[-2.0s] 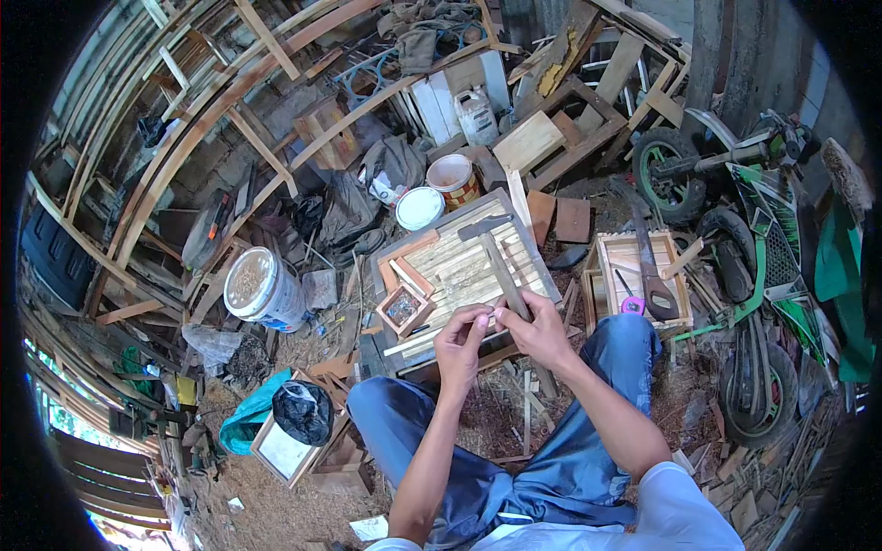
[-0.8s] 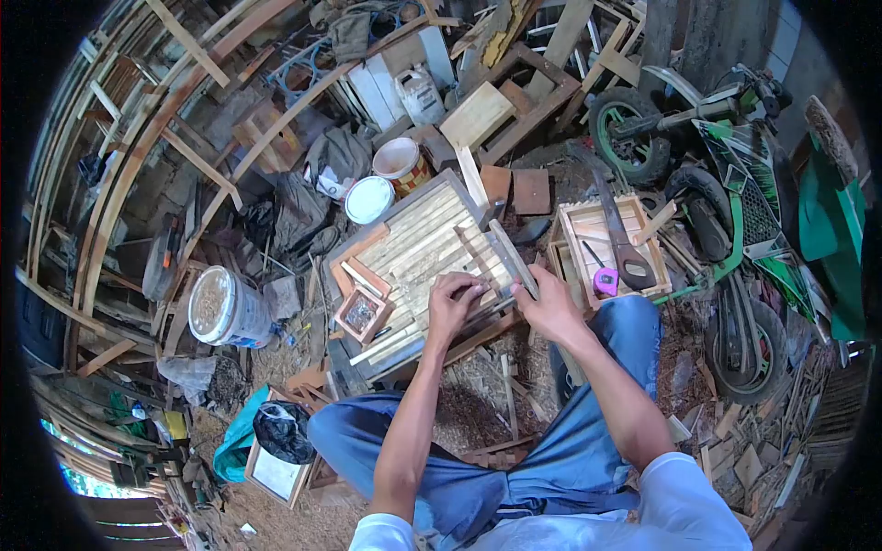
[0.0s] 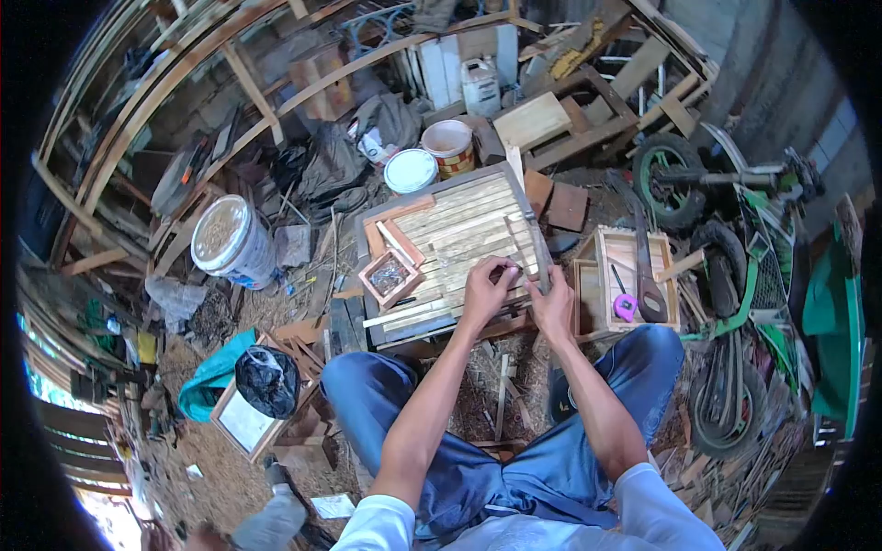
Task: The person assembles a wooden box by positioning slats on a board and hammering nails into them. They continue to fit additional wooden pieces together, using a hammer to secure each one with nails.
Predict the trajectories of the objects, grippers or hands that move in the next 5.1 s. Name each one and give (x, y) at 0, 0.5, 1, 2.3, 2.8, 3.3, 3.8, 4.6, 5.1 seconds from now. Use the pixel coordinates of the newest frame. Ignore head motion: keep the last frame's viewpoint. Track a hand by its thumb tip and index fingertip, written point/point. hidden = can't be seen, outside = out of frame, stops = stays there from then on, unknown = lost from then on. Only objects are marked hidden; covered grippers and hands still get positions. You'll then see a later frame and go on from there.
claw hammer with wooden handle: (542, 260) (544, 260) (545, 259) (545, 257) (544, 258) (550, 259) (546, 296) stops
left hand: (513, 268)/(512, 265) (446, 310)/(445, 307) (449, 312)/(447, 306) (521, 281)/(521, 276) stops
right hand: (530, 283)/(543, 270) (527, 285)/(542, 274) (530, 284)/(544, 273) (532, 283)/(546, 271) (532, 283)/(545, 273) (542, 283)/(551, 274) (547, 325)/(556, 317) stops

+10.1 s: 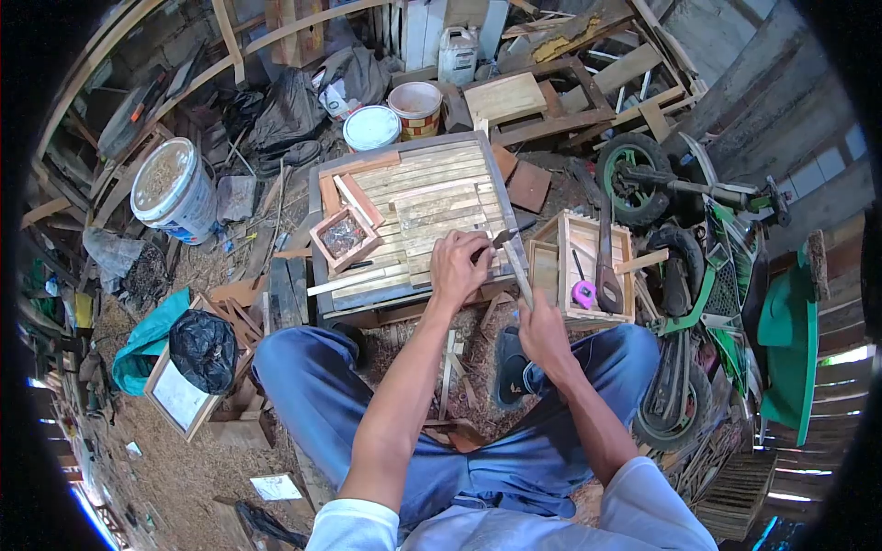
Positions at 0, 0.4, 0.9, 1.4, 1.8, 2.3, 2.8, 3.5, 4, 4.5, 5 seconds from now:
claw hammer with wooden handle: (518, 273) (527, 264) (526, 262) (516, 268) (529, 262) (532, 261) (520, 263) (513, 270) (520, 264) (528, 260) (525, 258)

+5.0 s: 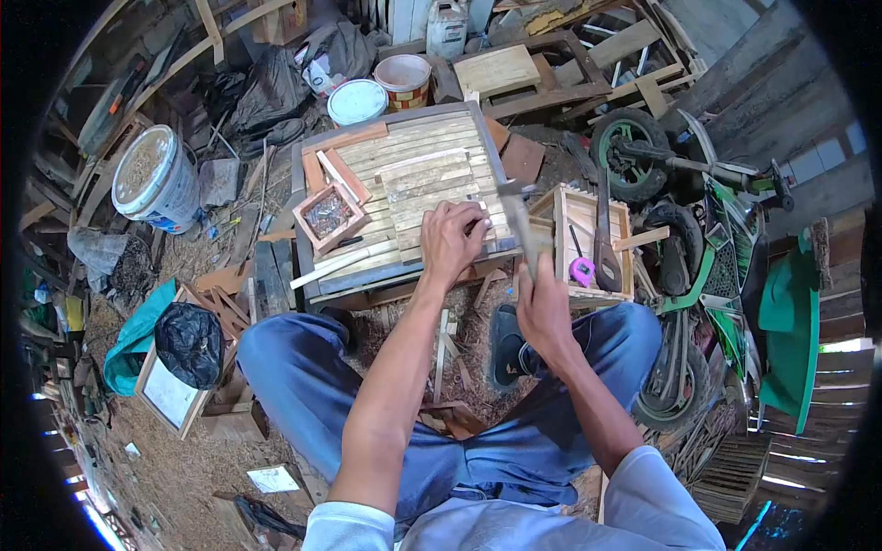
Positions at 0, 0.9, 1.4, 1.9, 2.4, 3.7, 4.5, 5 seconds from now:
claw hammer with wooden handle: (525, 234) (537, 253) (525, 232) (518, 239) (522, 230) (535, 225) (506, 240) (530, 231)
left hand: (486, 224)/(480, 218) (478, 221)/(481, 211) (470, 183)/(451, 158) (467, 184)/(455, 160) stops

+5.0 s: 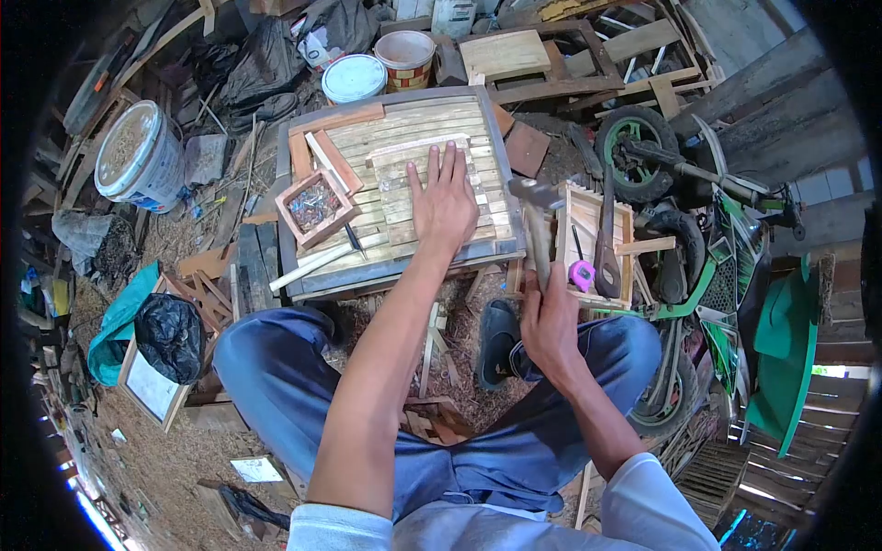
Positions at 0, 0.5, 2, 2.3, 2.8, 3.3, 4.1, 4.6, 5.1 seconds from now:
claw hammer with wooden handle: (539, 241) (517, 242) (514, 246) (514, 246) (533, 244) (516, 244) (528, 240) (530, 247) (517, 243)

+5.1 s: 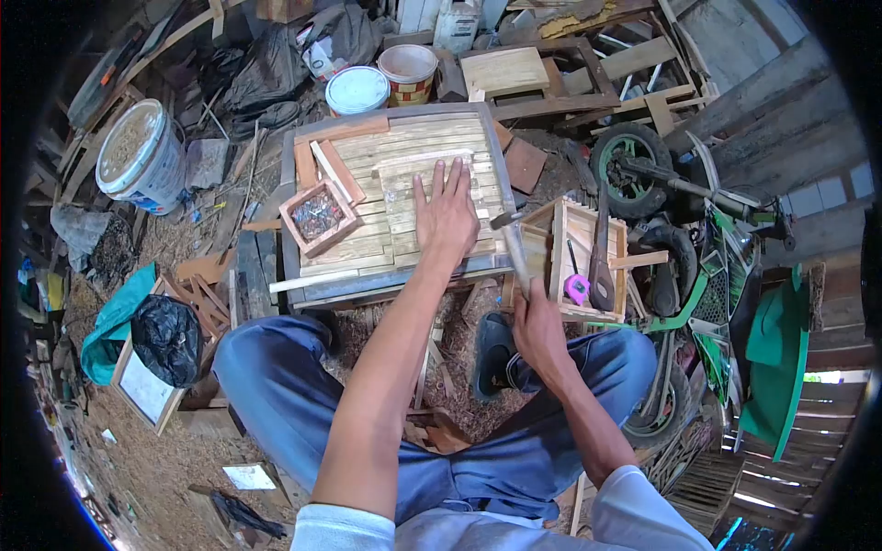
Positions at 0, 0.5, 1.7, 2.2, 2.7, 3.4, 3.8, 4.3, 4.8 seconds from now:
claw hammer with wooden handle: (517, 256) (547, 265) (529, 251) (513, 260) (515, 253) (518, 252) (527, 256) (534, 240) (520, 220)
left hand: (467, 193)/(463, 166) (466, 196)/(463, 166) (468, 193)/(465, 166) (466, 196)/(465, 169) (467, 196)/(465, 168) (466, 196)/(465, 166) (466, 193)/(465, 166) (448, 194)/(453, 169) (405, 236)/(389, 237)
right hand: (520, 292)/(529, 291) (522, 294)/(533, 293) (526, 290)/(537, 290) (514, 298)/(525, 298) (521, 292)/(530, 291) (519, 294)/(531, 292) (521, 295)/(529, 287) (523, 269)/(529, 263) (499, 256)/(510, 241)

